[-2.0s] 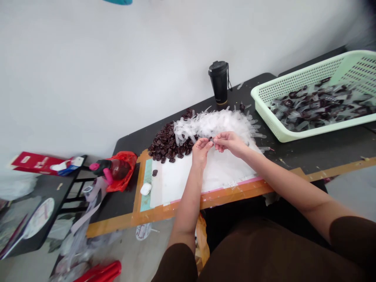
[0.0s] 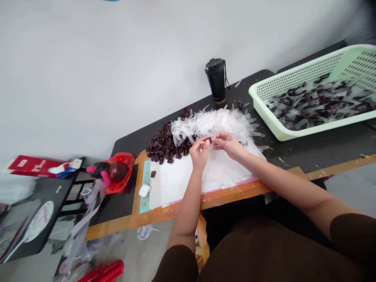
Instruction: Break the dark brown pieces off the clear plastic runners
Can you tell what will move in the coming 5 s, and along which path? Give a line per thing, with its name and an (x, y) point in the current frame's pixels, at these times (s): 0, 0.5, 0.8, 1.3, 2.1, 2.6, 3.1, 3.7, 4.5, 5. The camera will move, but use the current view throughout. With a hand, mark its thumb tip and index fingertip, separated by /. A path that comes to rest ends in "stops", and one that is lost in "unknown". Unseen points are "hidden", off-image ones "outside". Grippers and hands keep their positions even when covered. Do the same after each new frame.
dark brown plastic piece: hidden hidden hidden hidden hidden hidden (198, 149) (202, 142) (206, 140) (206, 139)
clear plastic strip: hidden hidden hidden hidden hidden hidden hidden (219, 135) (213, 136) (212, 140)
left hand: (209, 142)/(210, 147) (210, 141)/(210, 138) (210, 142)/(209, 140) (211, 143)/(210, 140) (199, 139)/(200, 141) (195, 139)/(195, 140) (203, 148)/(202, 147) (205, 141)/(203, 145) (206, 141)/(203, 140) (211, 144)/(204, 137)
right hand: (212, 140)/(215, 141) (210, 140)/(215, 143) (211, 140)/(214, 141) (212, 140)/(214, 140) (214, 146)/(210, 144) (239, 112)/(234, 103) (212, 141)/(213, 143) (216, 130)/(219, 131) (215, 135)/(215, 131) (212, 138)/(216, 145)

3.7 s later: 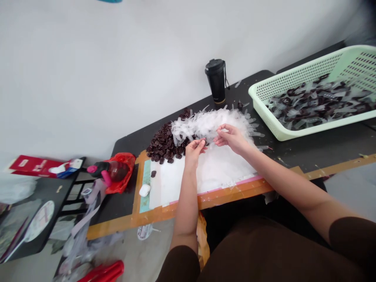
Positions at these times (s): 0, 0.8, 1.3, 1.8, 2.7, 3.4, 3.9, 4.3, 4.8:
clear plastic strip: (219, 135) (213, 136) (212, 140) (213, 141) (210, 140) stops
left hand: (205, 141)/(203, 145) (205, 141)/(203, 140) (211, 143)/(204, 137) (214, 146)/(206, 139) (210, 142)/(203, 137) stops
right hand: (216, 130)/(219, 131) (215, 134)/(214, 131) (212, 138)/(216, 145) (215, 140)/(218, 142) (210, 140)/(211, 141) stops

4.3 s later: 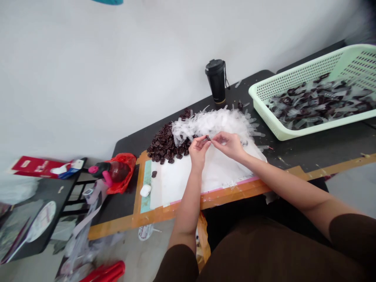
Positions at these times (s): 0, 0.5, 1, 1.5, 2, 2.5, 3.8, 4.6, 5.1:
left hand: (211, 142)/(206, 137) (210, 143)/(205, 137) (210, 143)/(205, 136) (212, 144)/(206, 137) (214, 144)/(209, 139) (214, 144)/(209, 139) (211, 145)/(211, 145) (210, 144)/(209, 143) (208, 140)/(208, 141)

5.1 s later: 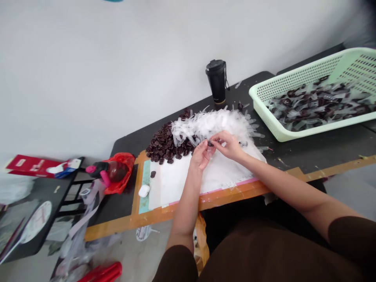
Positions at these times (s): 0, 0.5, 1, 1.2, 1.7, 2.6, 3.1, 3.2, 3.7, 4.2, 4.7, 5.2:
dark brown plastic piece: (210, 143) (213, 142) (210, 139) (211, 140) (211, 140) (210, 141) (212, 142) (211, 142) (221, 128) hidden hidden hidden
dark brown plastic piece: hidden hidden hidden hidden hidden hidden hidden hidden hidden hidden (198, 146) (206, 141)
clear plastic strip: (210, 146) (217, 139) (213, 143) (213, 141) hidden hidden (208, 143) (204, 142) hidden hidden hidden hidden
left hand: (208, 141)/(208, 141) (212, 141)/(211, 139) (210, 141)/(207, 137) (213, 143)/(209, 139) (211, 142)/(209, 139) (209, 141)/(210, 143) (205, 142)/(205, 144) (203, 139)/(203, 142) (196, 138)/(200, 146) (199, 153)/(197, 151) (207, 146)/(202, 142) (205, 141)/(205, 136)
right hand: (213, 142)/(212, 144) (216, 134)/(218, 136) (214, 139)/(215, 141) (213, 140)/(214, 141) (213, 139)/(214, 141) (212, 141)/(213, 141) (213, 146)/(210, 141) (213, 145)/(210, 140) (221, 133)/(217, 126) (223, 144)/(213, 146) (216, 153)/(215, 157) (214, 141)/(211, 127)

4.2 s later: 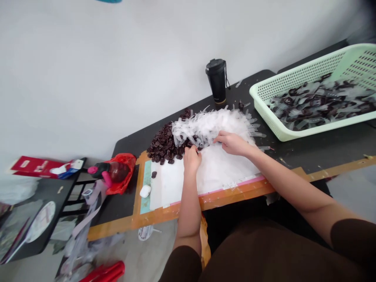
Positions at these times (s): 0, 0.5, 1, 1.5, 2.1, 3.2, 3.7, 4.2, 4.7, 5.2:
dark brown plastic piece: hidden (199, 146) (206, 141) (209, 141) stops
left hand: (199, 153)/(198, 151) (207, 146)/(203, 143) (205, 141)/(205, 136) (211, 143)/(207, 137) (211, 141)/(209, 135) (212, 142)/(208, 135) (213, 144)/(208, 138) (210, 142)/(210, 140) stops
right hand: (224, 145)/(214, 146) (217, 153)/(216, 157) (214, 141)/(211, 128) (212, 142)/(210, 142) (214, 142)/(211, 142) (215, 141)/(215, 142) (215, 142)/(215, 144) (214, 141)/(209, 136) (211, 145)/(211, 144) (212, 142)/(215, 144)

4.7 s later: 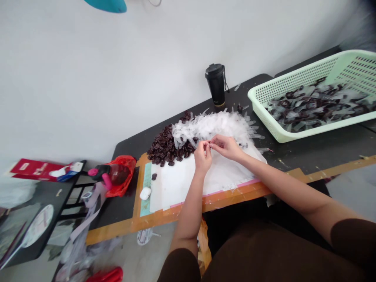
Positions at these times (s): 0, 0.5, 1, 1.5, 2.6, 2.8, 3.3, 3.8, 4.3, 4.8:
right hand: (211, 146)/(211, 146) (212, 144)/(215, 145) (215, 138)/(216, 141) (212, 142)/(217, 146) (213, 140)/(218, 144) (214, 139)/(217, 144) (213, 142)/(214, 145) (214, 140)/(215, 144) (212, 143)/(213, 145) (212, 148)/(211, 146)

